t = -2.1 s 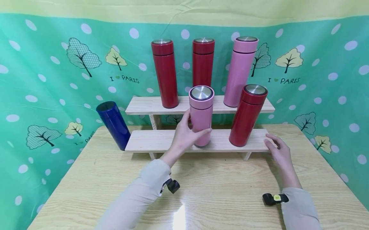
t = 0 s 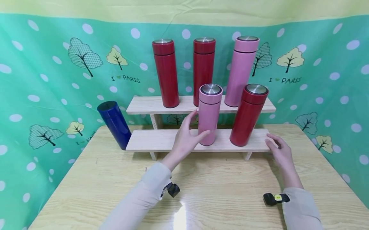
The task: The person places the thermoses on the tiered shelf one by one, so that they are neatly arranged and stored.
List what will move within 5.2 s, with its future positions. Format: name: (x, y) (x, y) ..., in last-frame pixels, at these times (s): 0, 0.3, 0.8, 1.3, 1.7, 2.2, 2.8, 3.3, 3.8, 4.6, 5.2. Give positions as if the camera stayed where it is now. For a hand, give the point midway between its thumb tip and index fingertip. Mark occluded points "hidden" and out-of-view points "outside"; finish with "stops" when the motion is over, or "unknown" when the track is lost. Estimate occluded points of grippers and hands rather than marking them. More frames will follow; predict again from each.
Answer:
left hand: (201, 119) (194, 123) (180, 128) (160, 132) (144, 135) (125, 136) (114, 136) (108, 136) (103, 133) (109, 126) (113, 123)

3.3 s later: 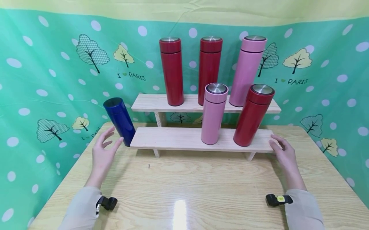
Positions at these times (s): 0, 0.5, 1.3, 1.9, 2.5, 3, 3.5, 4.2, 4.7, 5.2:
dark blue thermos: (121, 121) (121, 121) (121, 121) (120, 120) (120, 120) (122, 120) (119, 115) (113, 111) (115, 109) (124, 109)
left hand: (113, 132) (109, 129) (114, 123) (118, 120) (119, 118) (119, 117) (118, 113) (113, 108) (115, 106) (124, 107)

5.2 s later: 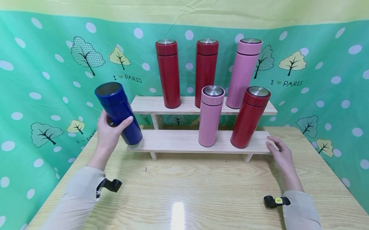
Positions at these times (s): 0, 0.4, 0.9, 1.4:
dark blue thermos: (119, 112) (129, 114) (141, 115) hidden
left hand: (120, 110) (130, 112) (142, 113) unknown

